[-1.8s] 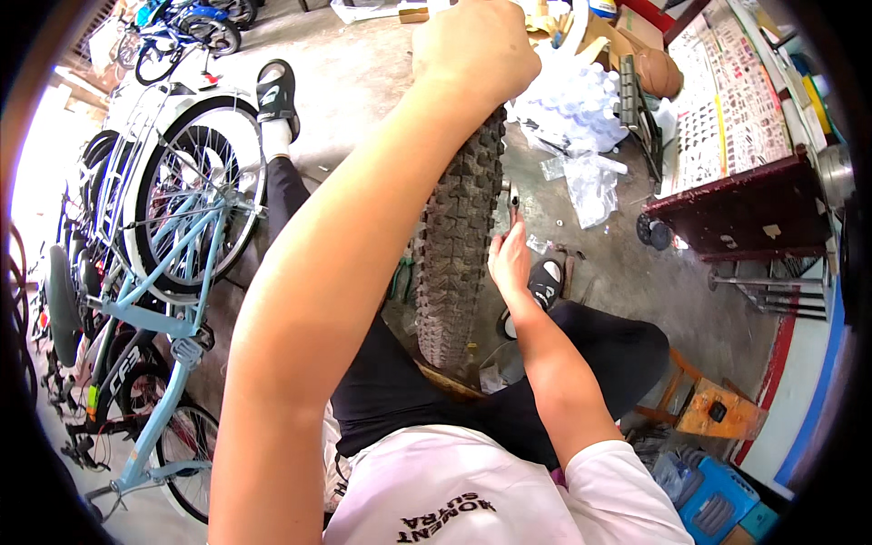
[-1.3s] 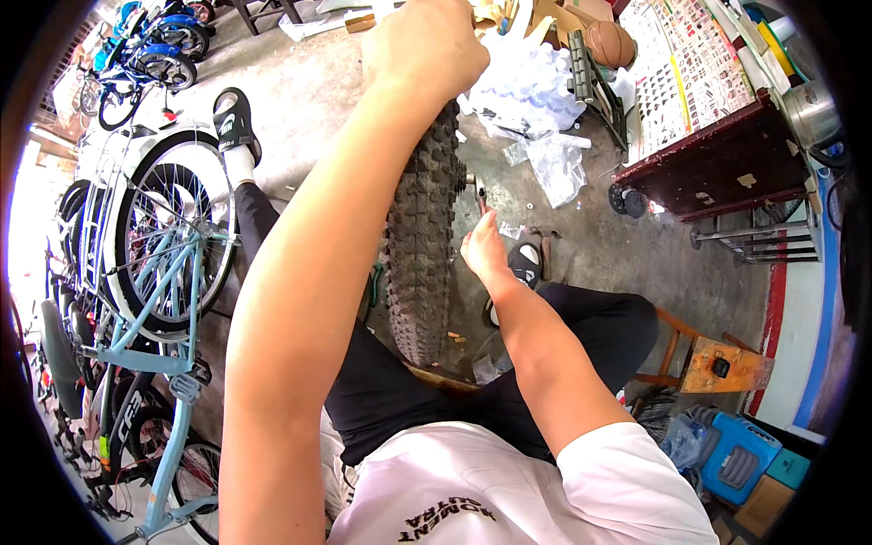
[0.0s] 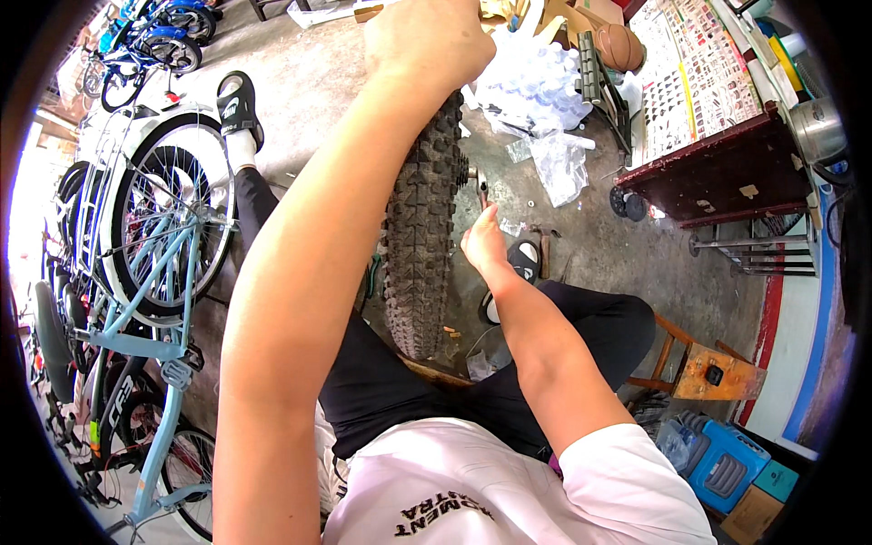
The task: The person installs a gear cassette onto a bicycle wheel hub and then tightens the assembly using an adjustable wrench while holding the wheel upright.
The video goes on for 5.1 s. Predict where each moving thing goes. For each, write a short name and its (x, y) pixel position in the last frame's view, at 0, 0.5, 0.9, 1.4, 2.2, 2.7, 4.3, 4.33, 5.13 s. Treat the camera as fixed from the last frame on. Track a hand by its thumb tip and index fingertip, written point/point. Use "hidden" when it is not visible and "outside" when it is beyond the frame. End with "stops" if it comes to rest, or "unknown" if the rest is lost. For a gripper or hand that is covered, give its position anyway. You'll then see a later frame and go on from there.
bicycle wheel with knobby tire and cassette: (422, 204) (417, 200) (414, 206) (412, 209) (410, 185) (421, 210) (411, 157) (411, 155) (397, 170)
silver adjustable wrench: (484, 199) (483, 213) (483, 214) (482, 215) (483, 209) (485, 215) (606, 231) (606, 237) (579, 255)
left hand: (467, 31)/(458, 24) (459, 29)/(464, 16) (450, 31)/(456, 19) (448, 24)/(441, 21) (462, 18)/(460, 19) (468, 41)/(470, 33) (401, 11)/(400, 10) (400, 12)/(399, 11) (427, 19)/(421, 14)
right hand: (471, 228)/(489, 206) (471, 249)/(488, 236) (479, 245)/(490, 236) (477, 250)/(489, 241) (485, 234)/(479, 242) (490, 237)/(480, 252) (615, 258)/(615, 252) (610, 265)/(610, 260) (583, 218)/(583, 219)

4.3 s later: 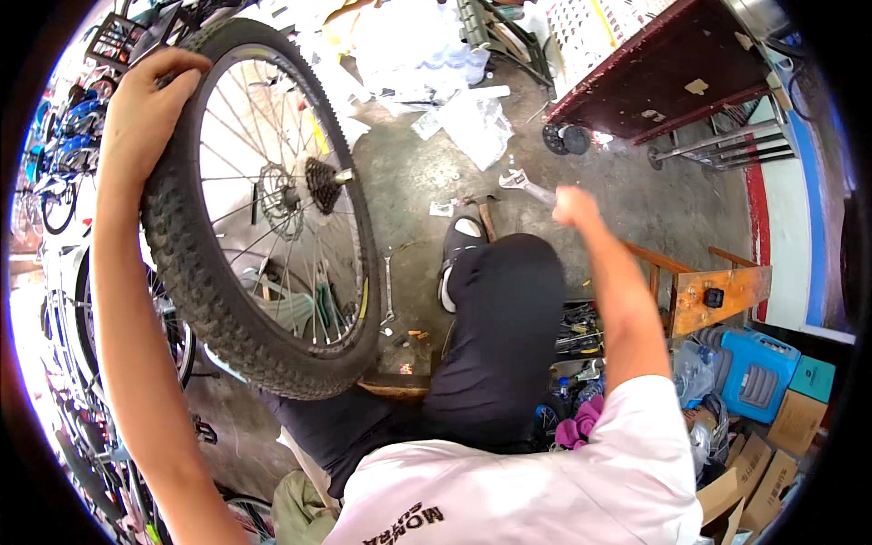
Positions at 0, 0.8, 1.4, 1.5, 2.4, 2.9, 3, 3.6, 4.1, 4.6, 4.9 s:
bicycle wheel with knobby tire and cassette: (264, 204) (246, 233) (240, 249) (239, 246) (235, 249) (260, 248) (286, 244) (299, 234) (290, 237) (272, 240) (262, 247)
silver adjustable wrench: (535, 191) (511, 220) stops
small metal cassette socket tool: (345, 176) (345, 176) (345, 176) (345, 176) (362, 175) (383, 166) (389, 168) (395, 167) (388, 164) stops
left hand: (188, 75)/(195, 69) (201, 75)/(204, 67) (198, 85)/(212, 80) (198, 84)/(213, 79) (189, 89)/(198, 84) (206, 70)/(218, 64) (223, 57)/(228, 58) (240, 42)/(245, 45) (241, 45)/(250, 42) (220, 52)/(226, 46) (208, 67)/(222, 58)
right hand: (560, 213)/(560, 206) (514, 172)/(515, 172) (376, 169)/(379, 151) (372, 170)/(377, 152) (381, 175)/(389, 169) (402, 168)/(410, 161) (408, 169)/(416, 161) (413, 170)/(420, 159) (406, 168)/(410, 154) (405, 165)/(406, 151) (401, 163)/(400, 154)

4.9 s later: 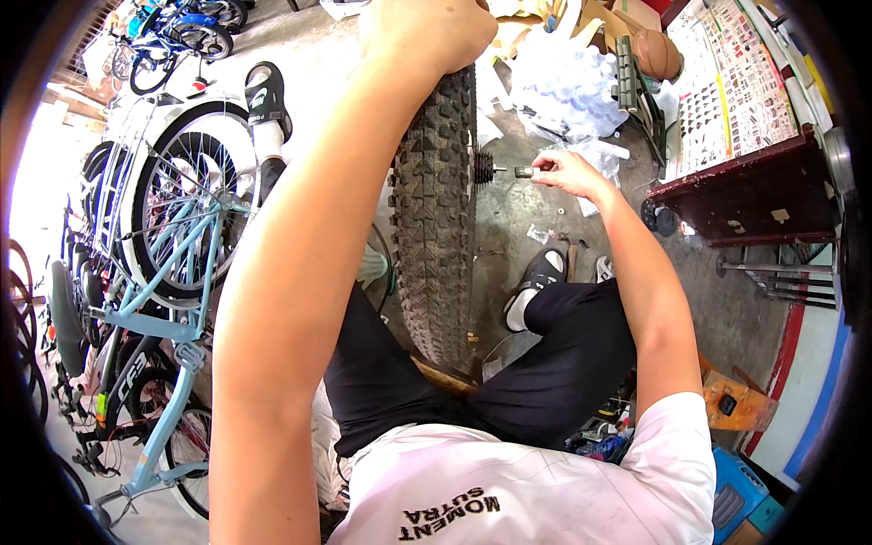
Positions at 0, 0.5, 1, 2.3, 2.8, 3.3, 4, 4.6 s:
bicycle wheel with knobby tire and cassette: (436, 191) (436, 194) (428, 183) hidden hidden (400, 148) (466, 193) (425, 173)
small metal cassette socket tool: (523, 172) (519, 169) (560, 130) (599, 205) (591, 202) (584, 195) hidden hidden
right hand: (534, 180)/(535, 172) (529, 177)/(528, 167) (566, 134)/(565, 145) (597, 203)/(608, 206) (594, 209)/(602, 204) (598, 197)/(604, 196) (459, 193)/(497, 74) (411, 118)/(443, 36)

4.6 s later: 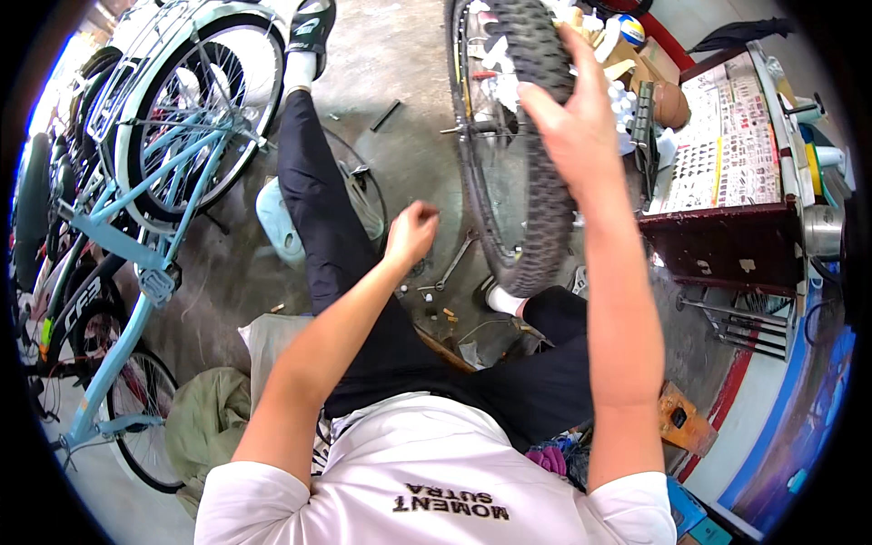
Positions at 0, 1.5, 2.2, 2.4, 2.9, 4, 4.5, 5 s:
bicycle wheel with knobby tire and cassette: (511, 136) (540, 141) (549, 158) (548, 159) (544, 160) (542, 167) (547, 168) (545, 157)
left hand: (432, 217)/(432, 211) (465, 132)/(465, 125) (480, 125)/(479, 120) (479, 124)/(478, 120) (478, 124)/(475, 120) (476, 121)/(470, 121) (477, 125)/(472, 118) (460, 43)/(434, 34)
right hand: (523, 86)/(563, 35) (583, 117)/(627, 89) (587, 116)/(632, 92) (590, 115)/(631, 89) (583, 117)/(629, 91) (586, 120)/(630, 89) (589, 122)/(634, 90) (586, 91)/(627, 65)

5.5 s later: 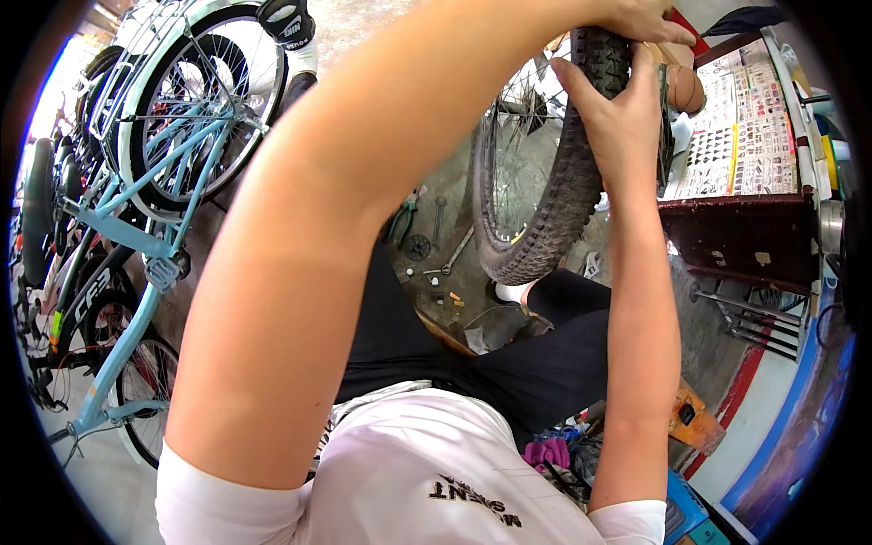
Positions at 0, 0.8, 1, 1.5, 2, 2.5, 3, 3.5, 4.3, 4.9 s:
bicycle wheel with knobby tire and cassette: (548, 143) (541, 91) (534, 100) (533, 120) (570, 110) (565, 95) (558, 99) (556, 106) (551, 100) (557, 114)
left hand: (696, 35)/(659, 16) (588, 46)/outside (617, 64)/(568, 14) (621, 96)/(568, 50) (616, 113)/(568, 43) (594, 129)/(541, 60) (581, 112)/(530, 50) (576, 119)/(527, 54) (560, 107)/(509, 52) (576, 102)/(526, 51)
right hand: (566, 70)/(626, 44) (666, 65)/(664, 24) (663, 52)/(655, 12) (629, 43)/outside (567, 166)/(569, 156) (546, 152)/(551, 148) (542, 148)/(543, 147) (542, 149)/(542, 149) (530, 144)/(533, 138) (543, 159)/(546, 150)

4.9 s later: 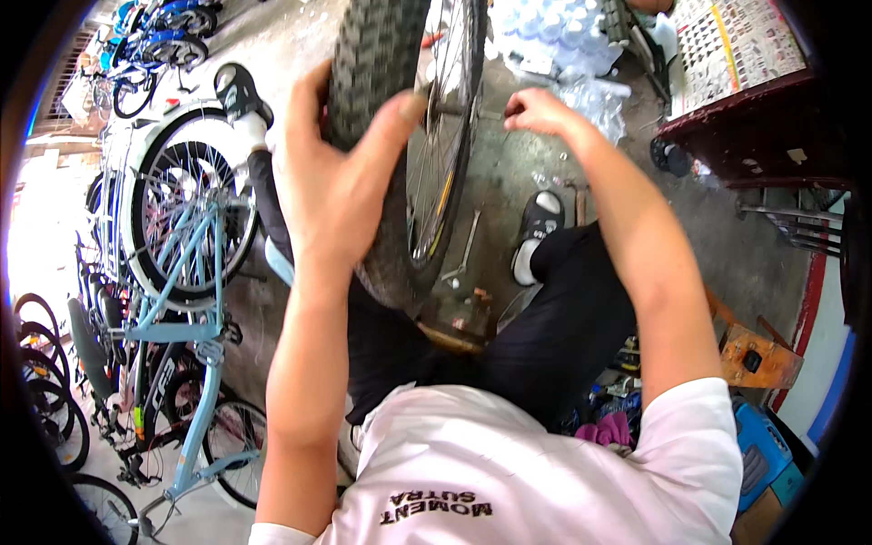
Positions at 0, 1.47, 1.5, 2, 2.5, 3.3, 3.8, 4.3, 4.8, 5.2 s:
bicycle wheel with knobby tire and cassette: (409, 120) (415, 106) (416, 101) (444, 101) (443, 101) (412, 108) (421, 115) (428, 116) (429, 117) (417, 114)
left hand: (411, 100)/(348, 71) (379, 64)/(325, 50) (380, 64)/(328, 49) (332, 15)/(305, 12) (323, 16)/(306, 12) (419, 89)/(350, 62) (454, 132)/(371, 85) (458, 137)/(374, 86) (457, 140)/(377, 91) (449, 134)/(375, 85)
right hand: (506, 128)/(509, 115) (510, 110)/(519, 100) (509, 106)/(518, 97) (679, 207)/(681, 199) (730, 353)/(736, 352) (541, 92)/(545, 94) (496, 130)/(502, 131) stops

